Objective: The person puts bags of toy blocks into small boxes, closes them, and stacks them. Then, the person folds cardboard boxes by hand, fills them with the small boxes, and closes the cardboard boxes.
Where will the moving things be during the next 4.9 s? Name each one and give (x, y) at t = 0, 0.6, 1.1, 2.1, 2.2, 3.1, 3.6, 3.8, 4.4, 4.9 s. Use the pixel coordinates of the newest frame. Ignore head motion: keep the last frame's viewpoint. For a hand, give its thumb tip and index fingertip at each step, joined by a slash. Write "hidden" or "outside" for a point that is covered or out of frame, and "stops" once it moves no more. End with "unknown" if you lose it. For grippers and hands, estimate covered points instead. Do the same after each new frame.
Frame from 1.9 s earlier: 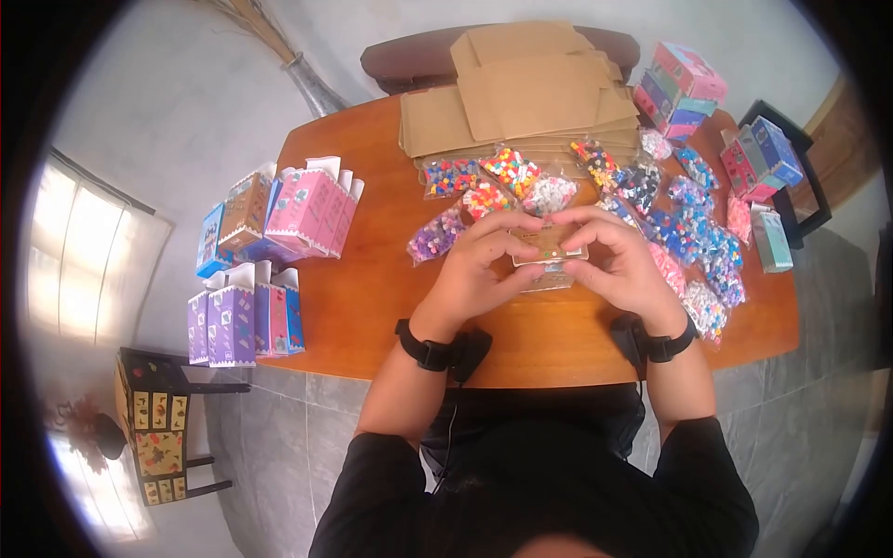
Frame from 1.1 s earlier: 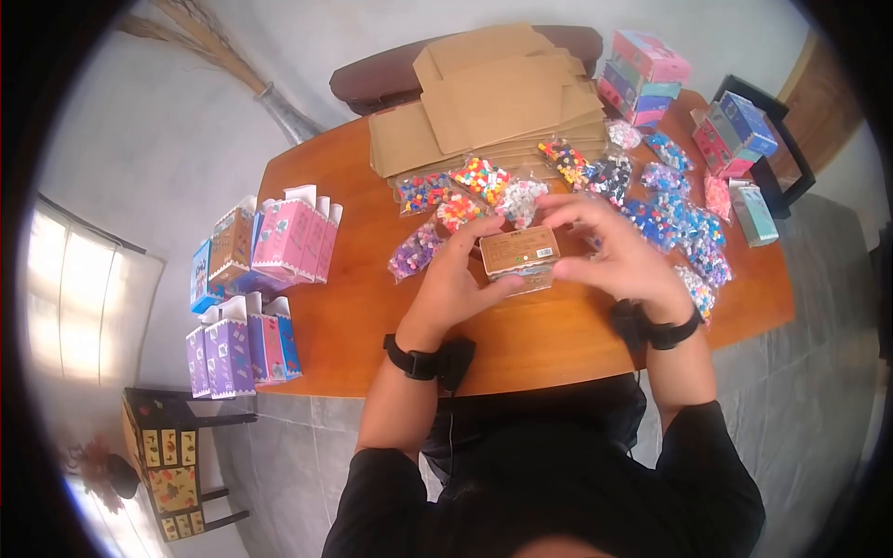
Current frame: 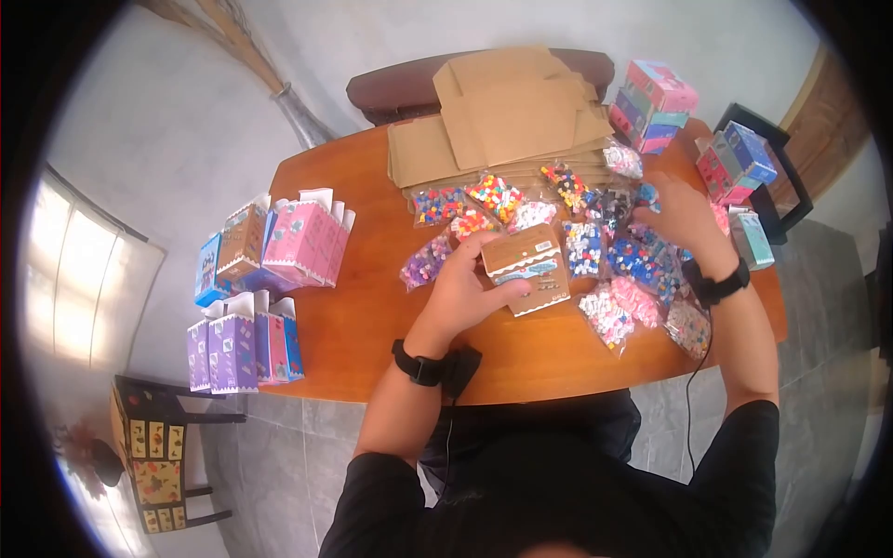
small brown printed box: (527, 271) (607, 209) (691, 180) (665, 170) stops
stack of small boxes with blue top box: (735, 163) (735, 163) (735, 163) (735, 163) (735, 163) (735, 164) (731, 160) (717, 147) (693, 119) (695, 124)
left hand: (528, 288)/(511, 241) (497, 258)/(485, 218) (508, 261)/(500, 232) (515, 267)/(507, 241) stops
right hand: (642, 213)/(651, 179) (652, 217)/(640, 199) (712, 183)/(708, 185) (671, 193)/(690, 170) (672, 192)/(685, 174) (770, 154)/(744, 167) (758, 150)/(727, 154) (744, 136)/(716, 142) (706, 102)/(684, 113) (718, 112)/(702, 129)

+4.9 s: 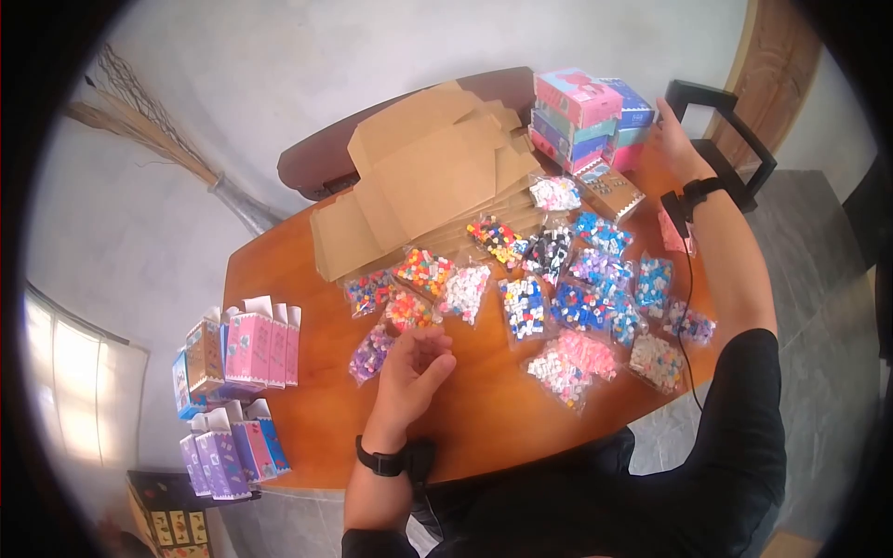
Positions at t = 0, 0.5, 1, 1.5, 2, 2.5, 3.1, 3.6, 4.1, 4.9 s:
small brown printed box: (610, 190) (605, 185) (601, 215) stops
small pink printed box: (253, 347) (253, 347) (253, 347) (253, 347) (251, 332) (351, 308) (463, 364) stops
bag of blue, white and yellow blocks: (523, 307) (523, 307) (523, 307) (523, 307) (523, 307) (523, 307) (523, 307) (519, 312) (504, 283) (455, 373)
right hand: (654, 103)/(640, 125) (613, 210)/(628, 182) (600, 214)/(619, 175) (433, 351)/(431, 334) (449, 360)/(452, 343) (447, 374)/(436, 318) (455, 379)/(443, 334) (512, 305)/(526, 273) (514, 281)/(550, 235) (474, 388)/(471, 356)

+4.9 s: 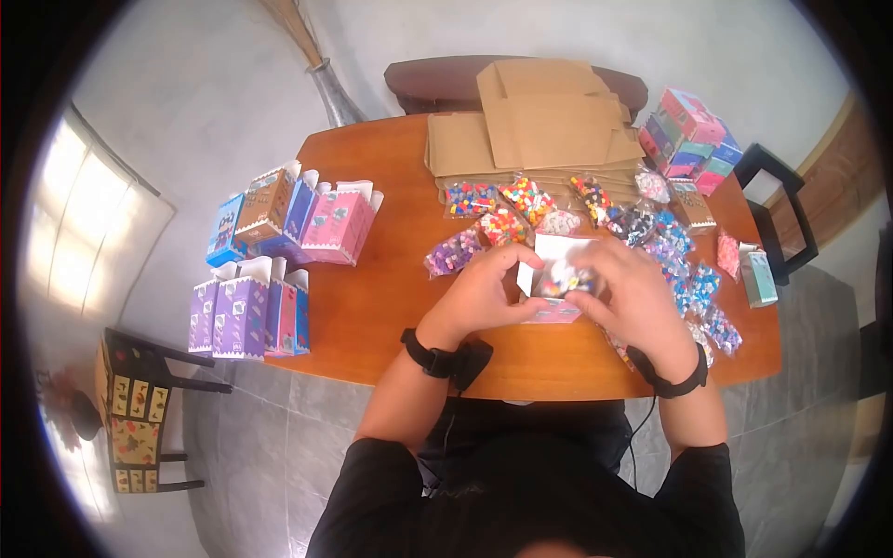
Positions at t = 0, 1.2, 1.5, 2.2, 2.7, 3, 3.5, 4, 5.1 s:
small pink printed box: (555, 286) (552, 299) (548, 299) (546, 295) (547, 297) (556, 295) (680, 211) (575, 279) (546, 259)
left hand: (541, 304)/(537, 266) (548, 307)/(566, 284) (544, 290)/(566, 272) (546, 313)/(563, 290) (544, 302)/(563, 281) (544, 306)/(572, 286) (538, 270)/(522, 217) (551, 272)/(546, 231) (541, 279)/(540, 234)
right hand: (580, 293)/(591, 262) (575, 306)/(573, 281) (572, 304)/(572, 285) (570, 313)/(575, 300) (574, 302)/(581, 290) (576, 308)/(581, 271) (699, 226)/(692, 211) (603, 285)/(597, 242) (614, 246)/(609, 232)

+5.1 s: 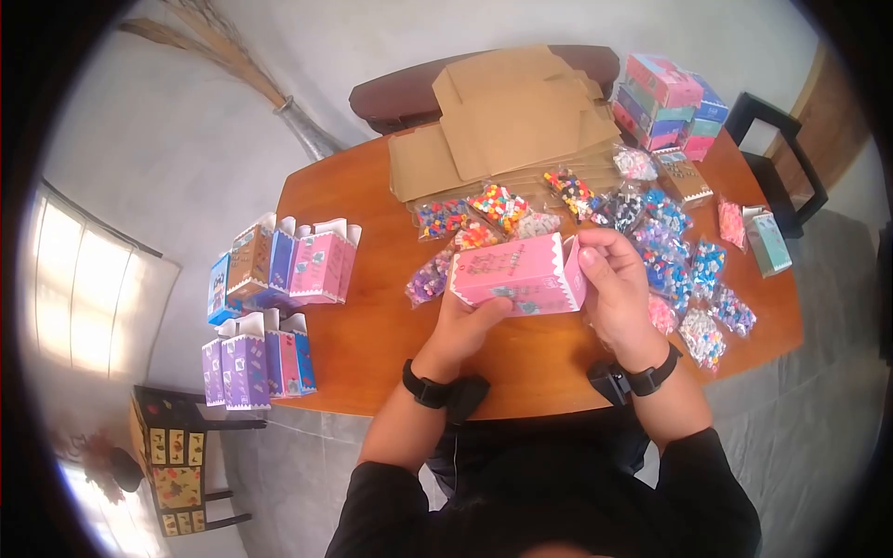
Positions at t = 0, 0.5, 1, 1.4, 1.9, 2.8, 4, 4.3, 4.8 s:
small pink printed box: (516, 275) (517, 277) (514, 276) (514, 277) (507, 286) (497, 285) stops
left hand: (508, 300)/(503, 250) (505, 300)/(501, 250) (507, 300)/(502, 250) (504, 298)/(494, 247) (495, 299)/(491, 250) (480, 295)/(483, 244) (487, 301)/(479, 247) stops
right hand: (582, 253)/(576, 237) (584, 260)/(581, 244) (575, 254)/(572, 243) (582, 256)/(580, 246) (574, 267)/(570, 260) (568, 284)/(571, 269) (566, 279)/(566, 268) (566, 283)/(564, 275) (568, 285)/(569, 278)

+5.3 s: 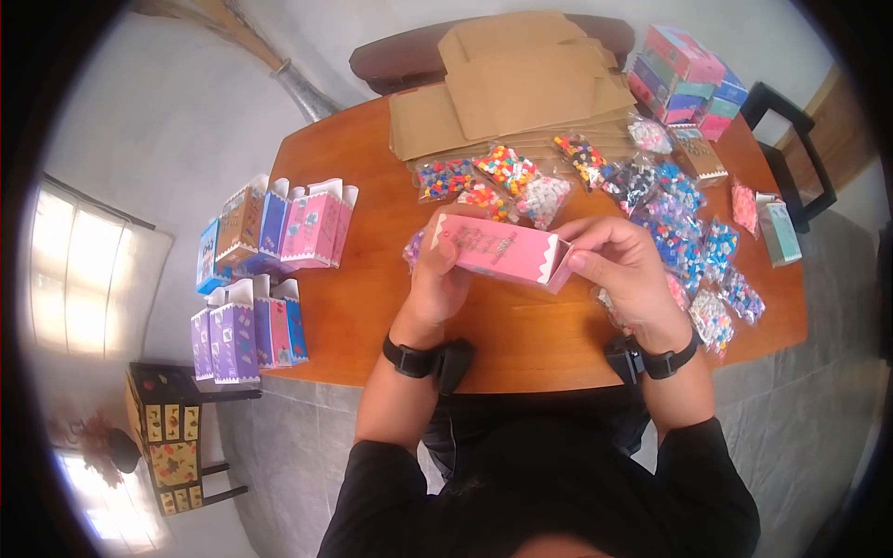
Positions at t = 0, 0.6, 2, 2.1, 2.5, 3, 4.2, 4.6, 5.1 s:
small pink printed box: (500, 252) (497, 256) (488, 263) (488, 263) (489, 263) (517, 242) (703, 148) stops
small purple printed box: (233, 342) (233, 342) (233, 342) (233, 342) (233, 342) (233, 342) (233, 342) (236, 330) (334, 271)
left hand: (445, 240)/(485, 214) (447, 247)/(483, 223) (447, 286)/(461, 235) (447, 286)/(461, 235) (450, 285)/(457, 235) (453, 235)/(475, 202) (444, 221)/(449, 213) (250, 354)/(210, 343) (345, 338)/(306, 318)
right hand: (573, 259)/(572, 252) (569, 262)/(569, 251) (565, 257)/(564, 238) (565, 257)/(564, 238) (564, 256)/(562, 239) (546, 286)/(549, 225) (665, 180)/(667, 156) (580, 327)/(575, 281) (540, 325)/(537, 244)

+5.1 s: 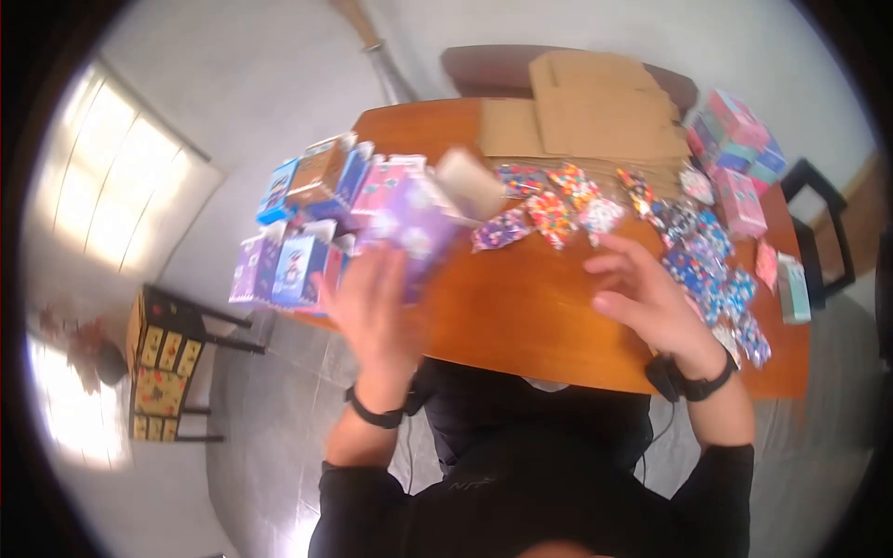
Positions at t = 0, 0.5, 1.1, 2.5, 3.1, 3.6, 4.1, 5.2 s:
small purple printed box: (419, 226) (597, 260) (595, 271) (589, 294) (599, 276) (597, 283) (598, 282) (738, 195)
bag of white and pink blocks: (651, 323) (651, 323) (651, 323) (593, 259) (597, 273) hidden hidden hidden
left hand: (419, 283)/(400, 248) (593, 275)/(590, 225) (580, 295)/(570, 253) (579, 301)/(568, 251) (586, 301)/(577, 215) (573, 281)/(595, 253) (578, 284)/(593, 262) (568, 251)/(564, 210)
right hand: (595, 304)/(601, 243) (603, 278)/(616, 244) (637, 263)/(639, 242) (592, 270)/(619, 231) (644, 259)/(654, 230) (613, 295)/(615, 270) (613, 294)/(618, 276) (757, 218)/(754, 215)

